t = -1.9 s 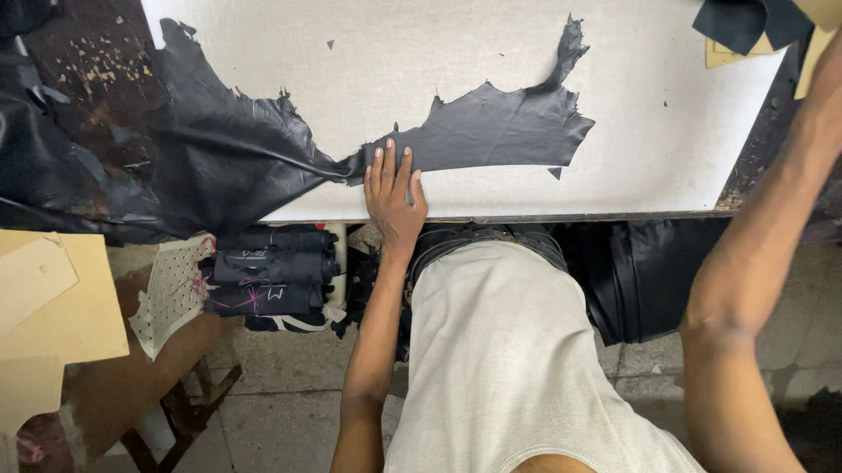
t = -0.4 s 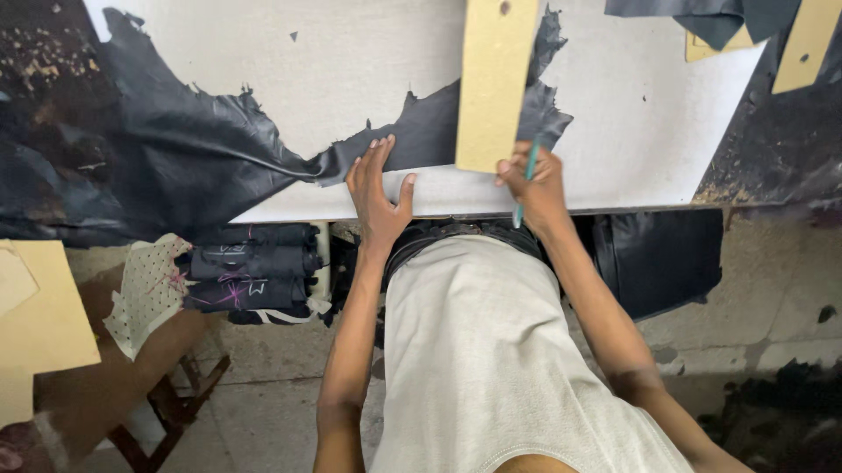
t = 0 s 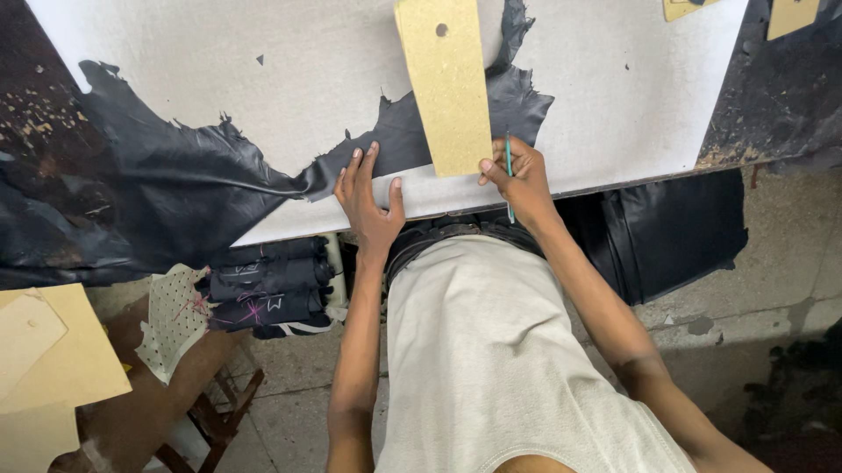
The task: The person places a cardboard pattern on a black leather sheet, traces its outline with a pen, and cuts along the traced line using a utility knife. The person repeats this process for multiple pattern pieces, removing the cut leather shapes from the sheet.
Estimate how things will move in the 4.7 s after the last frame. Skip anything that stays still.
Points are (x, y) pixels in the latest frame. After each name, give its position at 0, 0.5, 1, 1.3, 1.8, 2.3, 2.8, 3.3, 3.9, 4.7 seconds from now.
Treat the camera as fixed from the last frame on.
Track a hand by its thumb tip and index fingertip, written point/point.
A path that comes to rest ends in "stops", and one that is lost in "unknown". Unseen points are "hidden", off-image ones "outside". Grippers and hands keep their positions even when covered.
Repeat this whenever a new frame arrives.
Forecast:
yellow cardboard pattern with hole: (447, 81) (426, 97) (400, 129) (406, 144) (428, 123) (456, 126) (462, 120) (489, 129) (474, 135) (474, 135)
teal utility knife: (509, 173) (494, 168) (502, 125) (561, 61) (532, 145) (552, 141) (550, 138) (430, 112) (561, 83) (621, 144)
ragged black leather sheet: (191, 177) (191, 177) (191, 177) (214, 197) (186, 187) (206, 165) stops
left hand: (397, 178)/(375, 150) (374, 179)/(353, 147) (369, 179)/(339, 152) (376, 176)/(336, 156) (394, 182)/(368, 161) (390, 176)/(387, 164) (393, 175)/(386, 163) (472, 190)/(440, 138) (470, 189)/(459, 122) (491, 133)/(553, 90)
right hand: (479, 163)/(480, 155) (477, 151)/(459, 171) (497, 140)/(486, 132) (554, 87)/(545, 39) (514, 155)/(523, 128) (523, 148)/(532, 140) (520, 141)/(532, 148) (454, 123)/(433, 95) (573, 103)/(548, 73) (618, 154)/(623, 141)

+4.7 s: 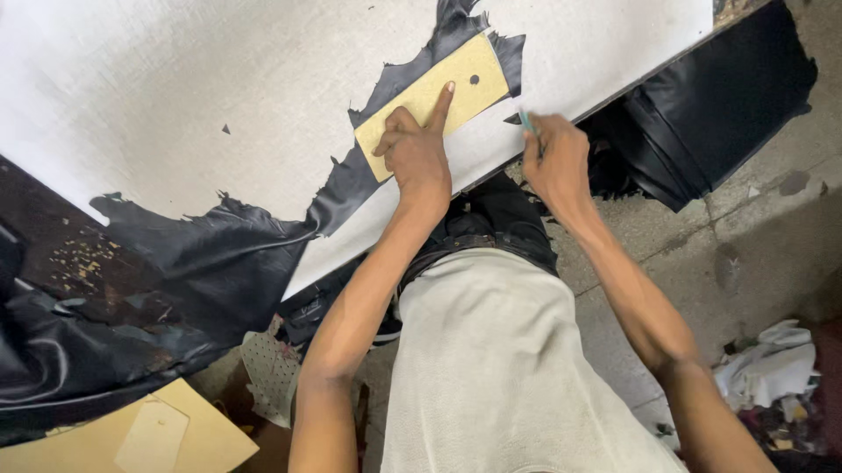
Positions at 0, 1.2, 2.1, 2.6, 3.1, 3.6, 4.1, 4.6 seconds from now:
yellow cardboard pattern with hole: (434, 105) (434, 105) (434, 105) (420, 184) (434, 195) stops
teal utility knife: (528, 122) (393, 159) (541, 39) (461, 10) outside (377, 185) (470, 95) (507, 63)
rectangular black leather piece: hidden hidden hidden (243, 253) (243, 253) (243, 253) (329, 199) (444, 153)
right hand: (528, 134)/(529, 118) (397, 166)/(386, 139) (556, 75)/(514, 49) unknown

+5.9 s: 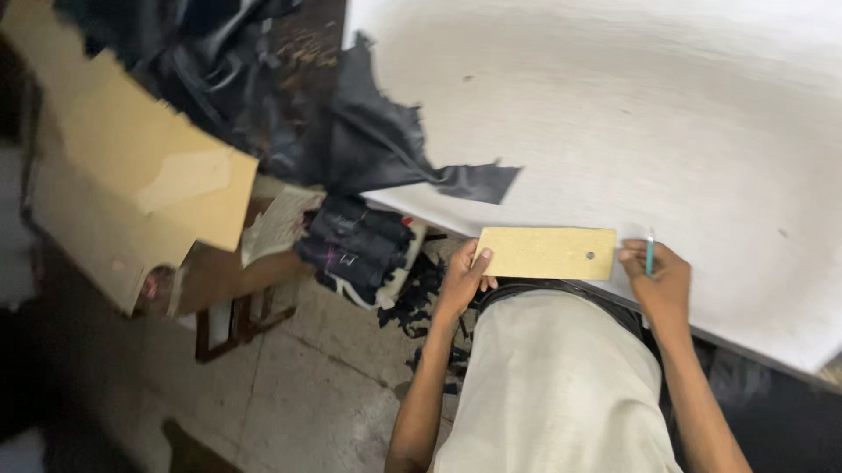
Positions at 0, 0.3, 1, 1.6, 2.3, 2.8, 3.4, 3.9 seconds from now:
yellow cardboard pattern with hole: (546, 252) (342, 193) (124, 157) stops
teal utility knife: (650, 254) (567, 214) (449, 219) (497, 238) outside (653, 223) (628, 252) (615, 253)
ragged black leather sheet: (375, 138) (375, 138) (389, 165) (404, 182) (614, 122) (584, 115) (549, 152) (548, 151)
left hand: (486, 247)/(492, 242) (314, 251)/(320, 239) (336, 140)/(315, 115) (362, 137)/(340, 116) (498, 83)/(488, 43) (478, 196)/(465, 194) (401, 212)/(398, 203) (536, 216)/(558, 173)
right hand: (624, 254)/(626, 247) (545, 220)/(549, 214) (436, 232)/(452, 220) (472, 236)/(477, 231) (838, 200)/outside (619, 212)/(633, 230) (599, 230)/(606, 252) (592, 237)/(603, 268)

